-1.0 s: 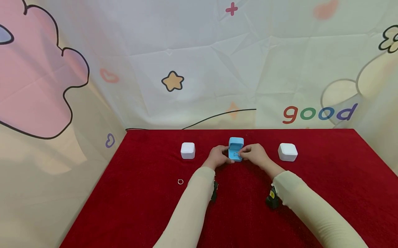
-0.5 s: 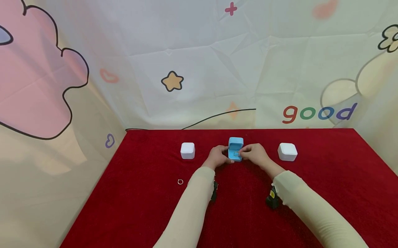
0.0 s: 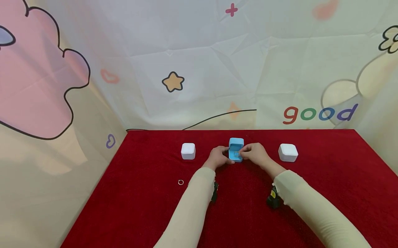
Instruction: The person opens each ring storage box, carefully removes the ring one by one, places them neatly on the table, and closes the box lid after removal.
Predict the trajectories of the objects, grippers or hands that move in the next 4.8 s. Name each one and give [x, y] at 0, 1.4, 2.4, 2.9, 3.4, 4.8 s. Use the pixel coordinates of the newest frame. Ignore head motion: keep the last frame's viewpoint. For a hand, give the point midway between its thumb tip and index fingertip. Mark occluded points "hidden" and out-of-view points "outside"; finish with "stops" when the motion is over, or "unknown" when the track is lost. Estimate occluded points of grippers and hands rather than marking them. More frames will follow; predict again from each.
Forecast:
gold ring: [238, 154] [240, 147] [240, 145] [241, 146] [243, 148] [240, 162]
right hand: [239, 152] [240, 147] [243, 144] [243, 145] [244, 147] [241, 159]

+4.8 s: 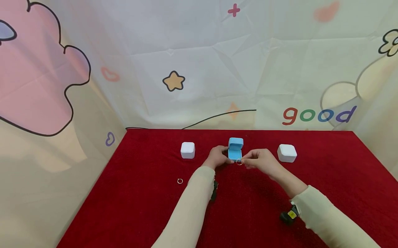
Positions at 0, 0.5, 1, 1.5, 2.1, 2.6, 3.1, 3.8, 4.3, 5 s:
gold ring: [239, 162] [239, 169] [238, 175] [237, 180] [237, 181] [236, 183] stops
right hand: [240, 159] [240, 166] [238, 171] [238, 175] [237, 177] stops

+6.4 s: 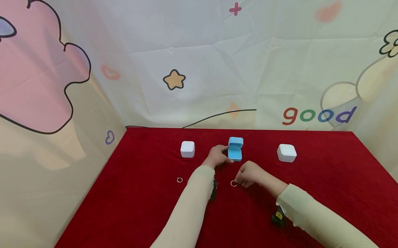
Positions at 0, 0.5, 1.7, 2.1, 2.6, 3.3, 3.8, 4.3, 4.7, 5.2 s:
right hand: [236, 178] [237, 177] [243, 142] [244, 140] [244, 137] [243, 137] [241, 136] [240, 138] stops

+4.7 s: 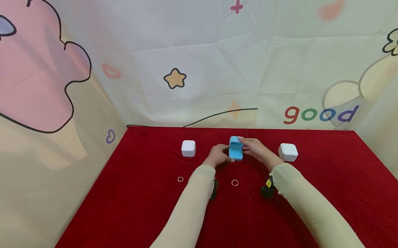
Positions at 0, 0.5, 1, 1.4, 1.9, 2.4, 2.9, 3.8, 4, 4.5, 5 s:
right hand: [239, 137] [239, 139] [239, 140] [239, 141] [239, 142] [239, 143] [238, 144] stops

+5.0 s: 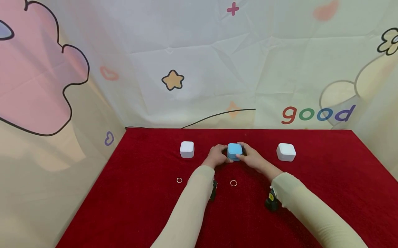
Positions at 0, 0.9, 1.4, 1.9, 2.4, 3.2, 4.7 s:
left hand: [230, 151] [231, 152] [230, 151] [229, 150] [227, 149] [231, 141] [265, 142]
right hand: [236, 148] [237, 148] [237, 148] [240, 148] [248, 149] [264, 145] [289, 136]

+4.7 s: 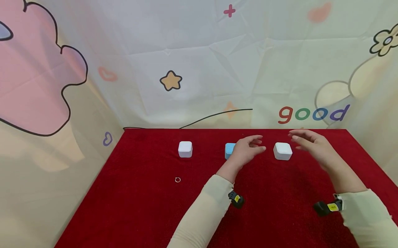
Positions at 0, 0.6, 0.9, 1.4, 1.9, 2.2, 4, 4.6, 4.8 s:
left hand: [262, 141] [271, 144] [272, 145] [275, 149] [276, 152] [277, 155] unknown
right hand: [285, 135] [290, 136] [290, 137] [288, 140] [287, 144] [285, 146] [281, 146] stops

